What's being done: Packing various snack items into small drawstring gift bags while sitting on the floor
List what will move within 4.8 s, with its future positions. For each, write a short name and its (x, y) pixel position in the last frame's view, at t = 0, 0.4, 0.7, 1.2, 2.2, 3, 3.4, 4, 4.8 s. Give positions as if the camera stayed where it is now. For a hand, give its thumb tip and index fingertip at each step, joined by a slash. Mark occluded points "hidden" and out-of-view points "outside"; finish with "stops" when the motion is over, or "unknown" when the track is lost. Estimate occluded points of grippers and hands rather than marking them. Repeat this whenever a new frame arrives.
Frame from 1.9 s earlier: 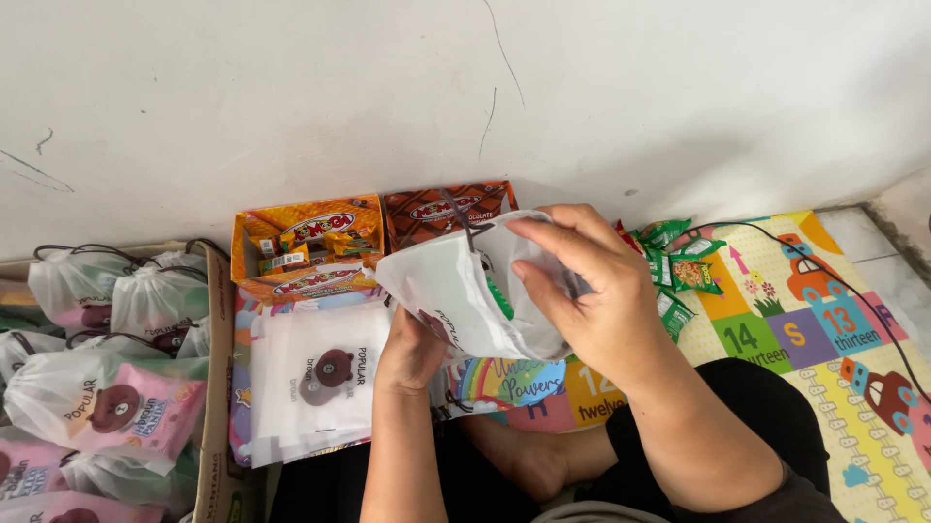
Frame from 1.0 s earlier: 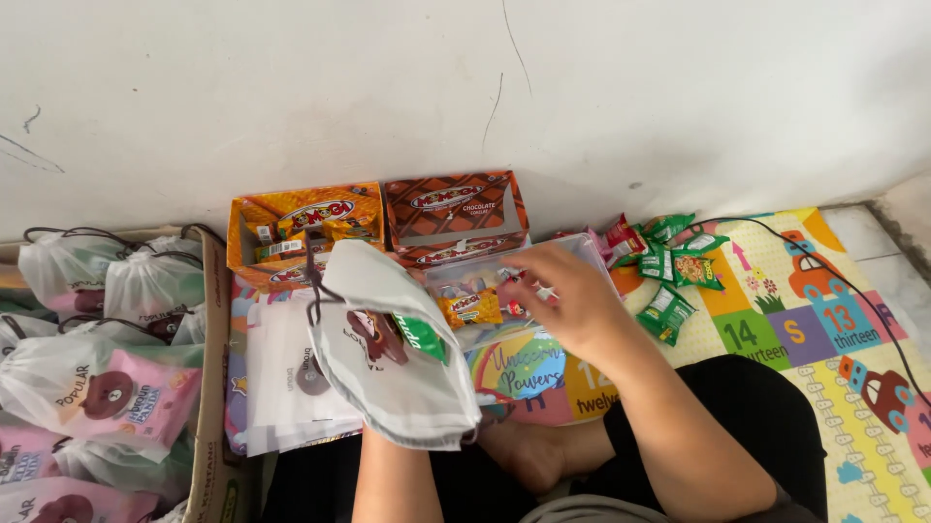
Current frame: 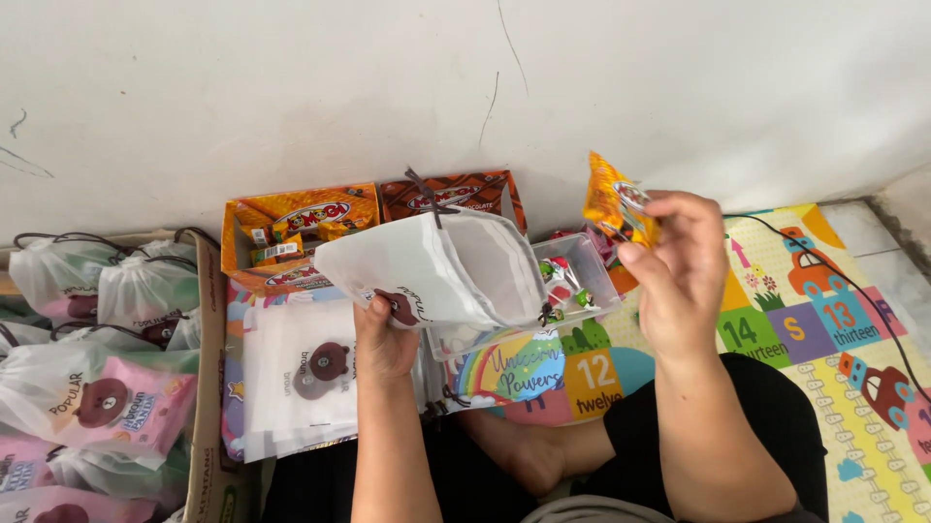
frosted drawstring bag with bear print: (433, 272) (442, 272) (473, 287) (483, 285) (485, 297) (467, 290) (478, 247) (511, 287) (529, 315)
orange snack packet: (618, 203) (562, 271) (510, 270) (502, 270) (503, 276) hidden hidden hidden hidden
left hand: (377, 293)/(376, 255) (404, 291)/(392, 263) (445, 309)/(416, 269) (463, 323)/(423, 260) (476, 331)/(413, 241) (428, 307)/(402, 238) (441, 296)/(418, 248) (484, 349)/(464, 266) (482, 354)/(507, 261)
right hand: (625, 245)/(656, 214) (575, 304)/(572, 284) (554, 301)/(551, 275) (548, 285)/(570, 248) (557, 288)/(546, 275) (578, 335)/(541, 302) (586, 273)/(609, 243) (504, 326)/(505, 275) (533, 314)/(540, 259)

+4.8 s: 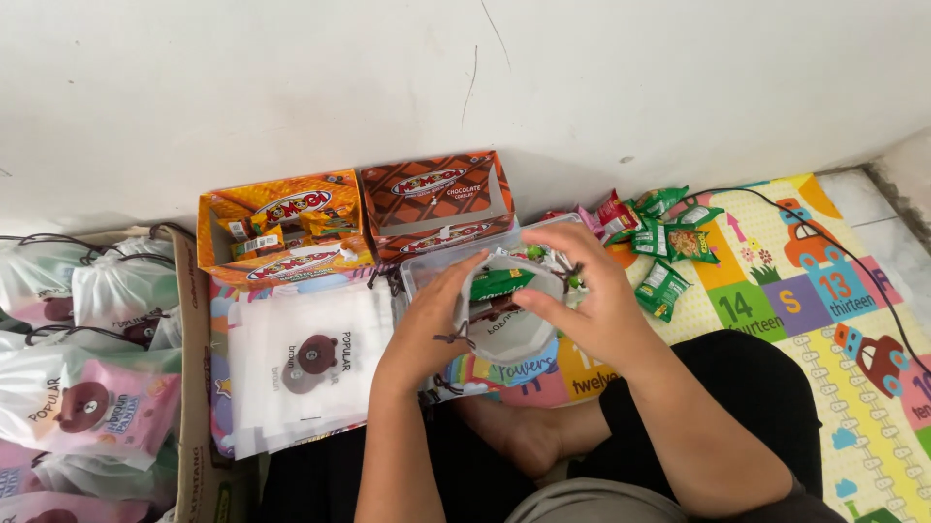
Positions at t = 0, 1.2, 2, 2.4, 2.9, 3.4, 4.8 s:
frosted drawstring bag with bear print: (512, 302) (495, 280) (498, 302) (494, 297) (489, 302) (490, 270) (508, 268)
red lollipop: hidden hidden hidden (598, 212) (477, 302) (471, 285) hidden
left hand: (467, 343)/(490, 247) (464, 312)/(459, 260) (460, 317)/(467, 265) (455, 312)/(459, 256) (453, 322)/(464, 256) (465, 304)/(451, 262) (450, 302)/(424, 226)
right hand: (515, 301)/(520, 244) (560, 268)/(559, 259) (549, 279)/(559, 282) (614, 239)/(614, 235) (522, 291)/(520, 292) (551, 247)/(547, 215) (591, 229)/(582, 213)

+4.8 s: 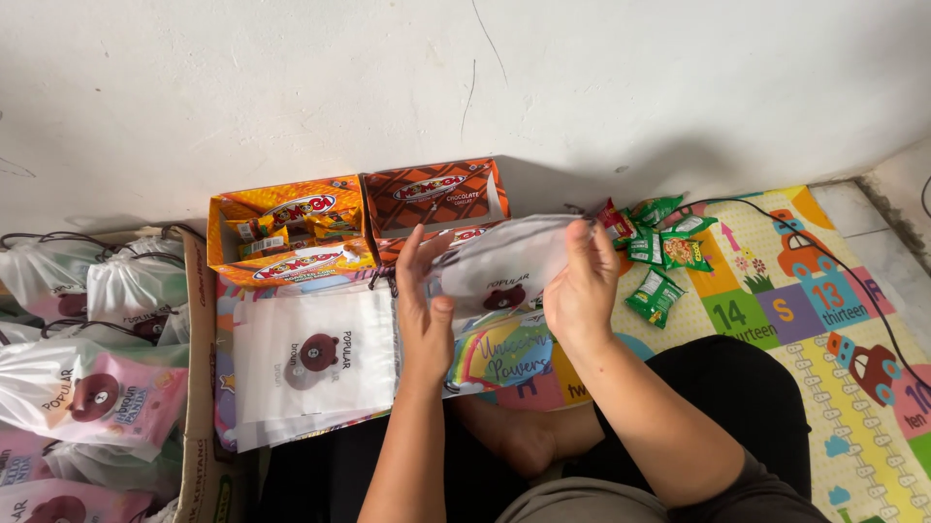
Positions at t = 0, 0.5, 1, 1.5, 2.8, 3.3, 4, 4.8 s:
frosted drawstring bag with bear print: (499, 272) (470, 257) (489, 286) (480, 293) (487, 299) (460, 256) (466, 273) (452, 246)
left hand: (441, 301)/(419, 230) (419, 282)/(417, 250) (421, 311)/(462, 253) (390, 296)/(436, 253) (508, 355)/(478, 260) (478, 306)/(438, 254) (478, 303)/(462, 255) (478, 285)/(425, 243)
right hand: (580, 236)/(571, 220) (559, 233)/(516, 221) (567, 256)/(508, 226) (552, 242)/(519, 240) (487, 289)/(494, 270) (548, 257)/(549, 194) (497, 270)/(511, 220) (499, 307)/(510, 237)

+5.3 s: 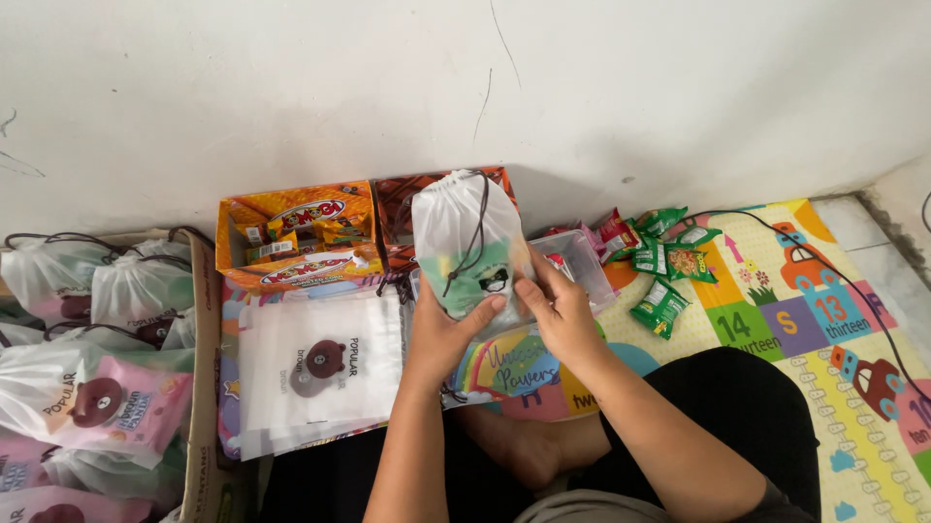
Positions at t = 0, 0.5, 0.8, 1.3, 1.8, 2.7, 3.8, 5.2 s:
frosted drawstring bag with bear print: (468, 250) (494, 254) (464, 247) (467, 263) (497, 297) (512, 304) (524, 292) (42, 436)
left hand: (505, 303)/(447, 249) (477, 282)/(426, 234) (478, 316)/(471, 265) (410, 280)/(419, 236) (513, 308)/(503, 281) (504, 302)/(508, 300) (528, 352)/(507, 299) (128, 450)/(56, 451)
right hand: (518, 276)/(518, 239) (514, 291)/(549, 258) (488, 342)/(501, 300) (488, 330)/(531, 244) (509, 319)/(502, 261) (557, 197)/(551, 188) (538, 214)/(541, 231) (569, 265)/(558, 272)

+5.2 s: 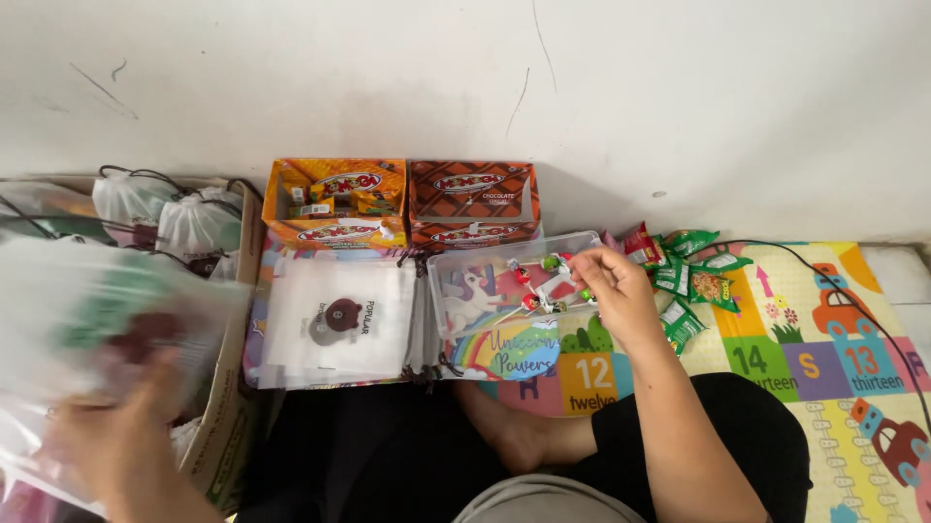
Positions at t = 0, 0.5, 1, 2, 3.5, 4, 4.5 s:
green Garuda Rosta snack packet: (679, 324) (679, 324) (679, 324) (669, 303) (524, 279) (486, 262) (481, 246)
right hand: (581, 261)/(570, 267) (592, 271)/(584, 276) (606, 273)/(601, 276) (630, 324)/(661, 298) (533, 281)/(541, 264) (486, 267)/(495, 244) (654, 233)/(660, 225)

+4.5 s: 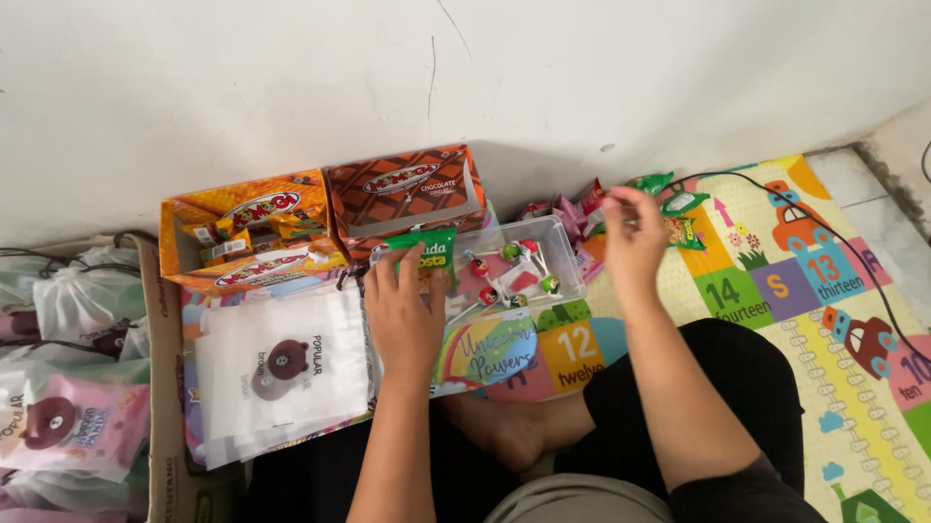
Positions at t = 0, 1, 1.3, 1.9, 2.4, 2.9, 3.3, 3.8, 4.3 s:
pink panda snack packet: (572, 219) (609, 197) (487, 281) (465, 273) (456, 271) (436, 288) stops
left hand: (435, 273)/(421, 251) (440, 275)/(419, 241) (446, 289)/(438, 237) (467, 294)/(442, 261) (455, 290)/(430, 269) (432, 305)/(385, 242) (439, 293)/(376, 237) (417, 267)/(360, 230) (418, 267)/(368, 244)
right hand: (604, 204)/(609, 195) (627, 217)/(626, 197) (535, 327)/(527, 299) (485, 293)/(496, 261) (458, 287)/(465, 272) (451, 304)/(457, 261) (403, 197)/(412, 200) (371, 214)/(377, 221) (285, 219)/(287, 216)

